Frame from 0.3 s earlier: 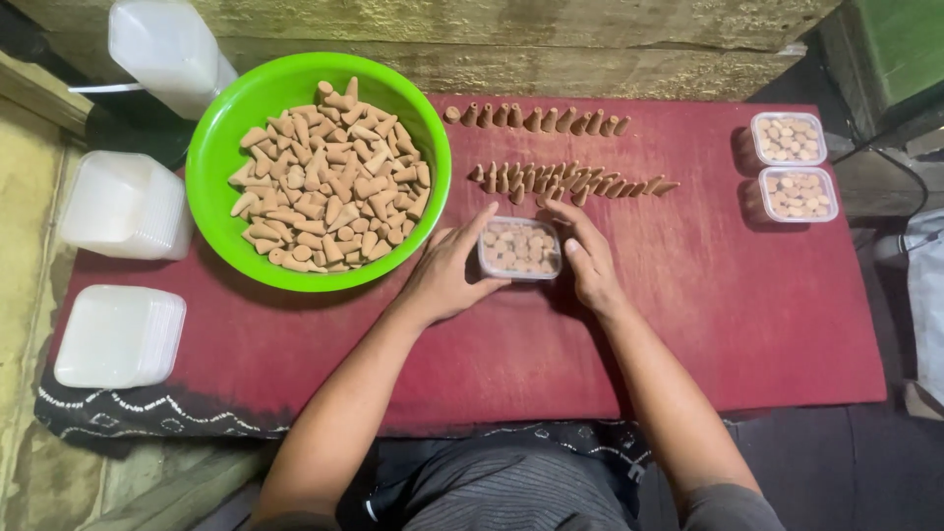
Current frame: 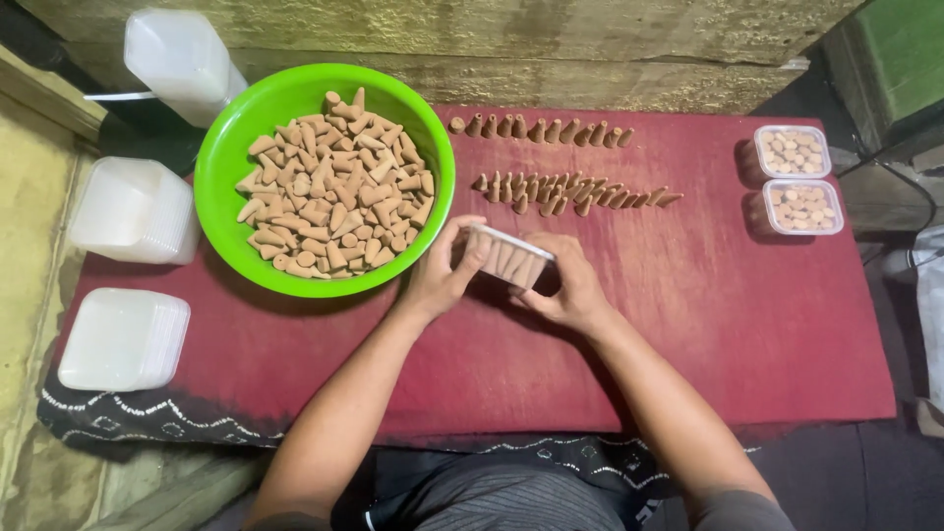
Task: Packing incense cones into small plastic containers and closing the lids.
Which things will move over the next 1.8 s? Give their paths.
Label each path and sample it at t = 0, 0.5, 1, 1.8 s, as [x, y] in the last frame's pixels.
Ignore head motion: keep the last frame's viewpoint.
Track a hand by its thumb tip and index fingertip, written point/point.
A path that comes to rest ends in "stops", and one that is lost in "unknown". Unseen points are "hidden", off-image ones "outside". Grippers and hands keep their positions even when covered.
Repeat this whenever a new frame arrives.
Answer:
clear lidded plastic container of incense cones: [510, 258] [515, 256] [536, 242] [528, 247]
left hand: [492, 247]/[488, 217] [510, 277]/[492, 220] [509, 265]/[494, 202] [508, 270]/[491, 210]
right hand: [508, 290]/[527, 240] [527, 283]/[537, 230] [546, 270]/[563, 220] [543, 271]/[555, 218]

